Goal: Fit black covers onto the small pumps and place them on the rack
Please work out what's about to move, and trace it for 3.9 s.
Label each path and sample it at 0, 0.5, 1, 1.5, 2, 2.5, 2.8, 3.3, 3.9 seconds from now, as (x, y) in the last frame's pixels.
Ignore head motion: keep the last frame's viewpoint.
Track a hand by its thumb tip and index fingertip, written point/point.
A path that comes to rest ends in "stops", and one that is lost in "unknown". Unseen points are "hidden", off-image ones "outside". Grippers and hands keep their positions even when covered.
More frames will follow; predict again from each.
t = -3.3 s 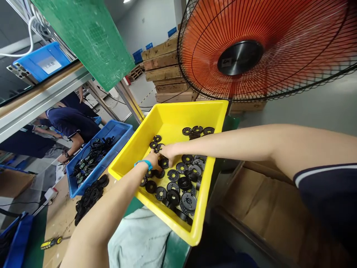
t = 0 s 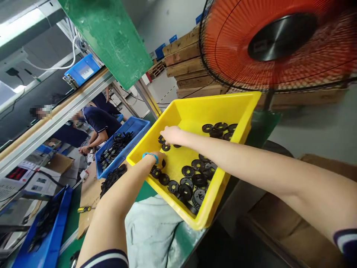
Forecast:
black pump with coiled cable: (100, 237) (100, 237) (100, 237) (100, 237) (91, 247) (123, 258) (133, 249) (140, 231) (138, 243)
small stack of black covers: hidden (98, 193) hidden hidden hidden (92, 228) stops
handful of black covers: (162, 139) (145, 137) (96, 215) hidden hidden hidden hidden hidden hidden
left hand: (167, 163)/(166, 159) (102, 200)/(96, 196) unknown
right hand: (166, 143)/(165, 136) (145, 145)/(144, 133) (99, 222)/(98, 211) (82, 253)/(86, 237) (91, 259)/(82, 244) (121, 265)/(108, 237) (132, 261)/(123, 238) (127, 247)/(132, 226) (122, 234)/(127, 235)

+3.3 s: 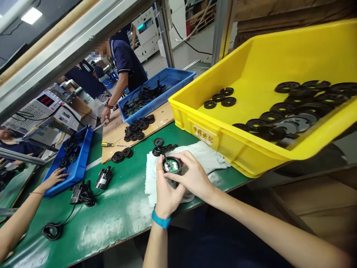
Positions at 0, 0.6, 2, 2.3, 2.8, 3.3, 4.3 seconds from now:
black pump with coiled cable: (172, 166) (168, 174) (159, 187) (140, 181) (124, 179) (164, 177) (170, 173)
left hand: (181, 179)/(163, 158) (175, 177)/(164, 161) (150, 191)/(157, 176) (159, 203)/(165, 190) (142, 207)/(151, 194) (173, 188)/(161, 168) (175, 182)/(163, 164)
right hand: (165, 171)/(169, 158) (162, 160)/(163, 164) (166, 190)/(184, 197) (172, 202)/(178, 203) (152, 217)/(162, 231) (169, 173)/(171, 178) (171, 167)/(177, 172)

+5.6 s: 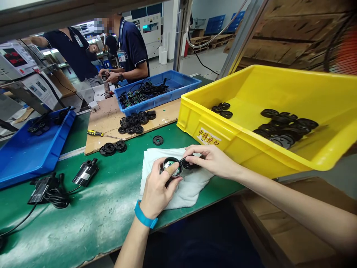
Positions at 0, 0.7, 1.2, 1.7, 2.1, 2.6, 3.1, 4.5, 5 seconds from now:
round black cover: (158, 140) (158, 140) (158, 140) (158, 140) (158, 140) (139, 142) (140, 172) (171, 164) (173, 165)
left hand: (179, 178)/(179, 164) (183, 181)/(173, 160) (177, 181)/(164, 154) (179, 182)/(166, 153) (152, 140)/(150, 136) (145, 146)/(143, 138) (144, 177)/(134, 163) (178, 171)/(171, 152) (177, 174)/(174, 152)
right hand: (183, 158)/(183, 160) (184, 156)/(188, 164) (182, 156)/(186, 163) (178, 157)/(187, 165) (178, 155)/(186, 164) (182, 153)/(188, 162) (182, 154)/(188, 162) (178, 154)/(187, 160) (176, 152)/(190, 160)

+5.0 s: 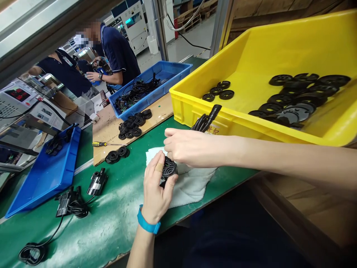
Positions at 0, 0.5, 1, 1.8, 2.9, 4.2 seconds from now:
black pump with coiled cable: (168, 170) (171, 169) (173, 173) (171, 167) (170, 169) (170, 180)
round black cover: (168, 167) (171, 167) (172, 172) (170, 165) (170, 169) (170, 179)
left hand: (175, 175)/(167, 153) (172, 174)/(168, 154) (172, 168)/(170, 157) (170, 163)/(169, 154) (161, 157)/(155, 152) (167, 172)/(164, 163)
right hand: (171, 152)/(185, 158) (166, 155)/(178, 160) (169, 156)/(174, 164) (174, 164)/(169, 159) (168, 160)/(161, 159) (166, 170)/(157, 171)

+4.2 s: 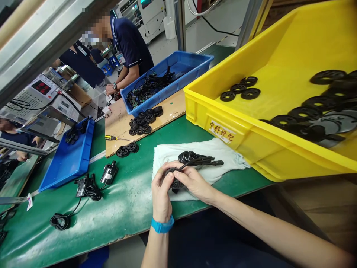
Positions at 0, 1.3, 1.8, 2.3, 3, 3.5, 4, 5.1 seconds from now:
black pump with coiled cable: (176, 182) (161, 156) (160, 138) (157, 142) stops
black pump with coiled cable: (109, 173) (109, 173) (109, 173) (109, 173) (139, 180) (182, 179) (189, 170) (164, 183)
round black cover: (176, 179) (167, 154) hidden hidden hidden hidden hidden hidden
left hand: (174, 173)/(171, 164) (174, 158)/(155, 144) (170, 139)/(155, 133) (83, 206)/(87, 191) (120, 218)/(118, 202) (185, 161)/(186, 157) (196, 191)/(179, 163) (171, 192)/(162, 174)
right hand: (174, 172)/(164, 171) (172, 149)/(165, 134) (170, 127)/(166, 134) (117, 177)/(104, 179) (140, 188)/(132, 177) (175, 187)/(174, 166) (185, 173)/(188, 160) (175, 181)/(184, 194)

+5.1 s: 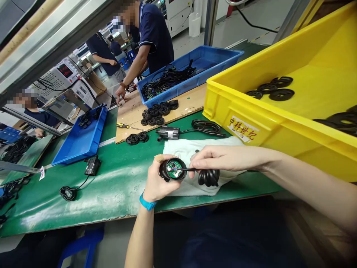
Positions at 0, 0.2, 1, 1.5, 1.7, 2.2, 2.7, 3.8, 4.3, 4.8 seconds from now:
black pump with coiled cable: (173, 170) (176, 173) (185, 173) (183, 169) (184, 170) (182, 173) (184, 171) (182, 160) (186, 161) (187, 162)
left hand: (180, 179)/(174, 159) (179, 183)/(177, 163) (193, 184)/(187, 164) (187, 178)/(184, 159) (195, 180)/(186, 160) (196, 187)/(185, 164) (196, 186)/(186, 161) (194, 171)/(183, 148) (199, 172)/(188, 148) (199, 172)/(190, 149)

